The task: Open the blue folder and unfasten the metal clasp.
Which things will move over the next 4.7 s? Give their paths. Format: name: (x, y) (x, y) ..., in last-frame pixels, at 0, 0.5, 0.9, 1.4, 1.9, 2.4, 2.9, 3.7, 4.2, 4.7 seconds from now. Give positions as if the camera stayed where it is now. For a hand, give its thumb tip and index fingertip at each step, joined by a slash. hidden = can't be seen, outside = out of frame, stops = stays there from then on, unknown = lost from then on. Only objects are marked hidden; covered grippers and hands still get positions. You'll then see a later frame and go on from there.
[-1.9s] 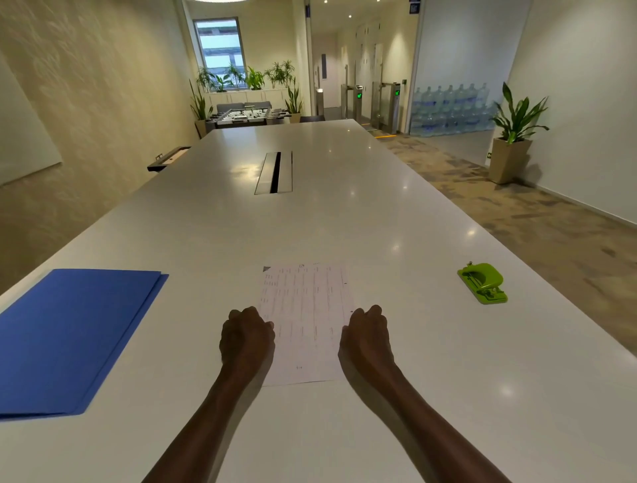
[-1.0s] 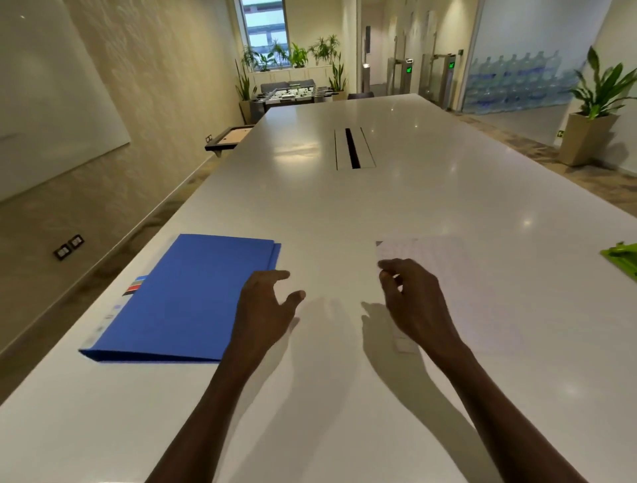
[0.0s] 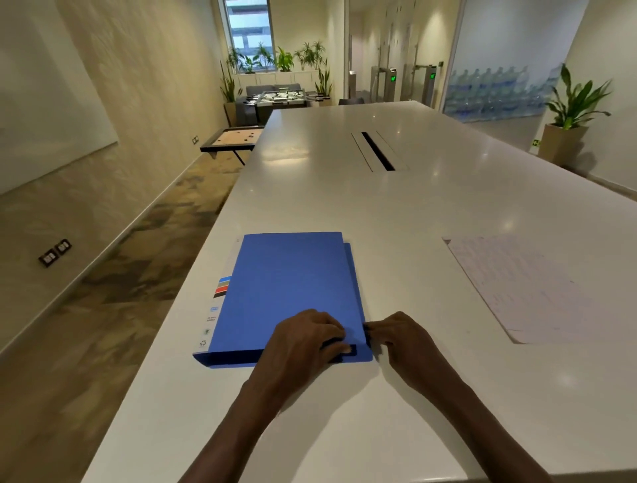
blue ring binder: (287, 295) (285, 303) (245, 297) (227, 307) (229, 310) (227, 309) (228, 308) (235, 308) stops
left hand: (350, 342)/(340, 342) (261, 277)/(255, 270) (125, 270)/(117, 266) (94, 337)/(70, 337) (134, 355)/(101, 383) (208, 299)/(201, 290) (228, 299)/(227, 296) (229, 299)/(229, 300) stops
right hand: (390, 340)/(365, 337) (385, 338)/(366, 336) (388, 338)/(368, 332) (389, 337)/(369, 328) (385, 337)/(371, 327) (332, 315)/(328, 323) (239, 299)/(234, 297) (244, 295)/(239, 302) (250, 296)/(242, 301) (252, 296)/(246, 297)

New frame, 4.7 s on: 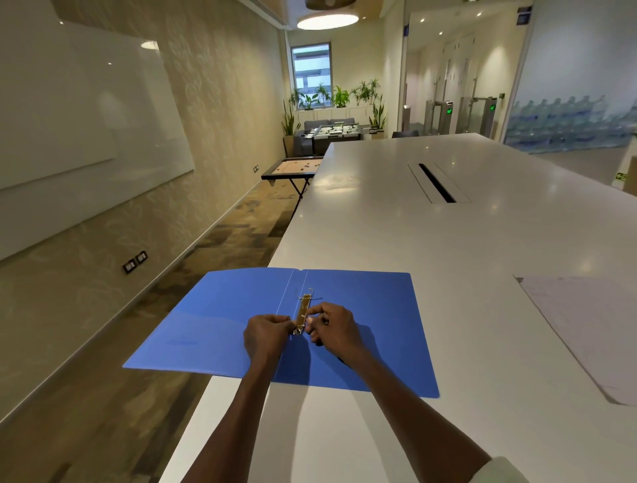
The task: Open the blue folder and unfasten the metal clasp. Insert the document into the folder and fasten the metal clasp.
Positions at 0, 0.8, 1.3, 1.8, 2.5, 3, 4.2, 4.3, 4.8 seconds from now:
blue ring binder: (295, 325) (275, 322) stops
stack of white printed sheets: (595, 331) (595, 331) (595, 331) (595, 331) (609, 340) (608, 339) (635, 251) outside outside
left hand: (296, 320)/(296, 324) (362, 304)/(344, 294) (508, 320)/(491, 306) (591, 327)/(569, 332) (595, 341)/(584, 332) (594, 344)/(589, 337) (605, 275)/(569, 263) (598, 264)/(576, 249) (607, 225)/(575, 184)
right hand: (315, 318)/(309, 318) (449, 327)/(436, 323) (593, 325)/(583, 320) outside (631, 341)/outside outside outside outside outside

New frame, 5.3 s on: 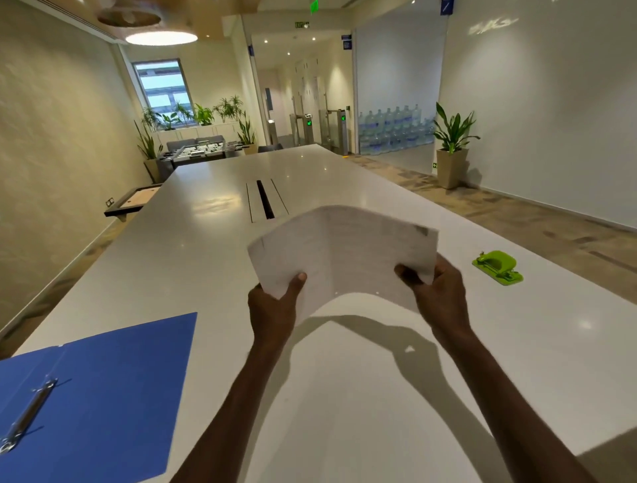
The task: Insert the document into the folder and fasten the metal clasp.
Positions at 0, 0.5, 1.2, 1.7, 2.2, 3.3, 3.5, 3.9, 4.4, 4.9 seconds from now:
stack of white printed sheets: (346, 254) (345, 276) (357, 264) (356, 255) (363, 227) (221, 302) (153, 331) (40, 380) (7, 401) (15, 404)
left hand: (303, 274)/(288, 276) (304, 310)/(293, 309) (302, 227)/(308, 227) (308, 235)/(253, 199) (306, 240)/(304, 239) (202, 302)/(204, 294) (146, 305)/(155, 308) (70, 333)/(73, 334) (32, 364)/(21, 378) (40, 374)/(14, 394)
right hand: (397, 271)/(405, 259) (390, 316)/(396, 303) (386, 250)/(393, 227) (386, 245)/(394, 239) (387, 247)/(395, 239) (284, 309)/(301, 281) (241, 327)/(260, 297) (147, 363)/(176, 328) (82, 383)/(121, 347) (81, 388)/(118, 353)

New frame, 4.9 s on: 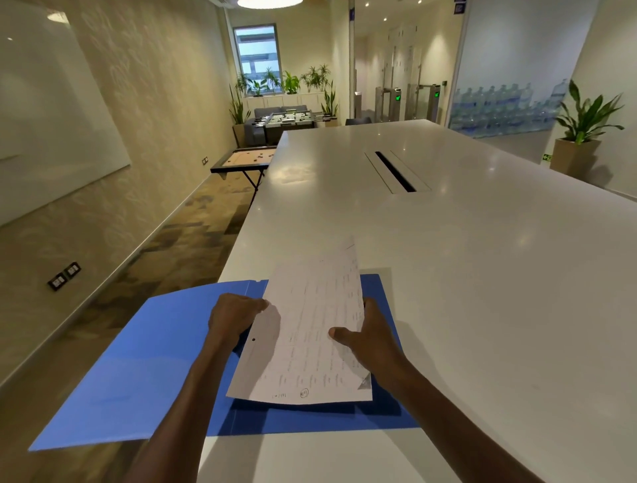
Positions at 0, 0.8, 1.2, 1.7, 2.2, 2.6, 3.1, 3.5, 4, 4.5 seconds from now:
stack of white printed sheets: (309, 329) (310, 331) (314, 330) (314, 331) (316, 334) (316, 331) (317, 338) stops
left hand: (266, 303)/(252, 317) (265, 302)/(262, 317) (268, 310)/(261, 327) (259, 339)/(259, 343) (260, 337)/(259, 342) (267, 332)/(261, 334) (268, 335)/(258, 334) (273, 339)/(261, 341) (242, 340)/(250, 341) (243, 342)/(250, 342)
right hand: (330, 326)/(349, 300) (332, 327)/(351, 306) (335, 325)/(356, 306) (336, 326)/(357, 308) (337, 332)/(357, 305) (341, 330)/(360, 300) (357, 328)/(365, 327) (362, 328)/(367, 316) (286, 329)/(279, 330) (268, 351)/(275, 351)

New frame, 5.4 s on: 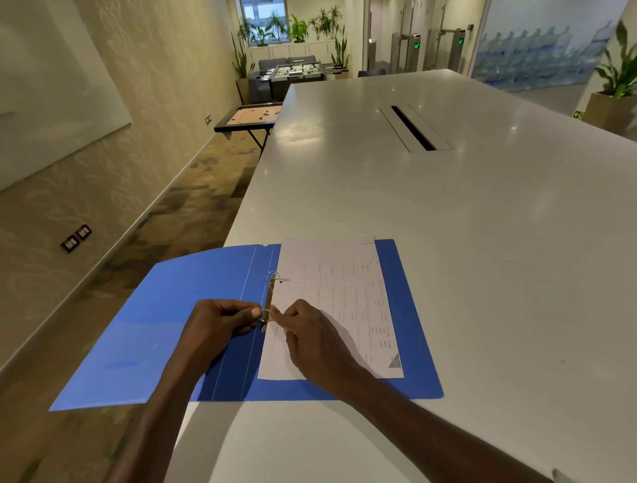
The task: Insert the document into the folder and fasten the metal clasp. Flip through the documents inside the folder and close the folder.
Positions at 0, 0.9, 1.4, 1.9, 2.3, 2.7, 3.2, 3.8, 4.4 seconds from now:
stack of white printed sheets: (329, 306) (329, 306) (329, 306) (329, 306) (326, 305) (319, 302) (316, 301) (324, 307) (293, 303)
left hand: (255, 311)/(262, 308) (290, 303)/(281, 285) (326, 333)/(314, 316) (330, 339)/(313, 314) (354, 372)/(314, 327) (346, 297)/(332, 326) (343, 305)/(337, 307) (330, 302)/(329, 300) (212, 267)/(209, 268)
right hand: (280, 327)/(276, 309) (324, 339)/(354, 291) (377, 334)/(394, 323) (376, 339)/(396, 326) (364, 331)/(363, 330) (344, 321)/(351, 286) (335, 329)/(349, 302) (343, 322)/(359, 295) (344, 332)/(358, 298)

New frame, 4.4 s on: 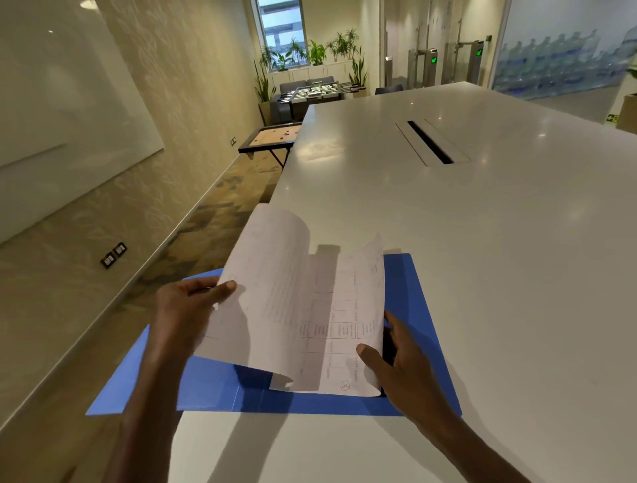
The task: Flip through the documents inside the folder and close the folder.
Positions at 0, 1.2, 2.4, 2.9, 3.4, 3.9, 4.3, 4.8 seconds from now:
stack of white printed sheets: (311, 317) (296, 320) (313, 319) (296, 320) stops
left hand: (235, 282)/(232, 283) (368, 330)/(356, 323) (267, 287)/(256, 280) (180, 313)/(168, 314) (218, 301)/(204, 301) (376, 335)/(369, 326) (372, 338)/(363, 335) (349, 315)/(348, 317)
right hand: (361, 346)/(374, 312) (348, 355)/(372, 311) (354, 349)/(379, 310) (354, 349)/(378, 309) (353, 350)/(377, 310) (352, 353)/(378, 307) (349, 352)/(374, 312) (354, 344)/(379, 309)

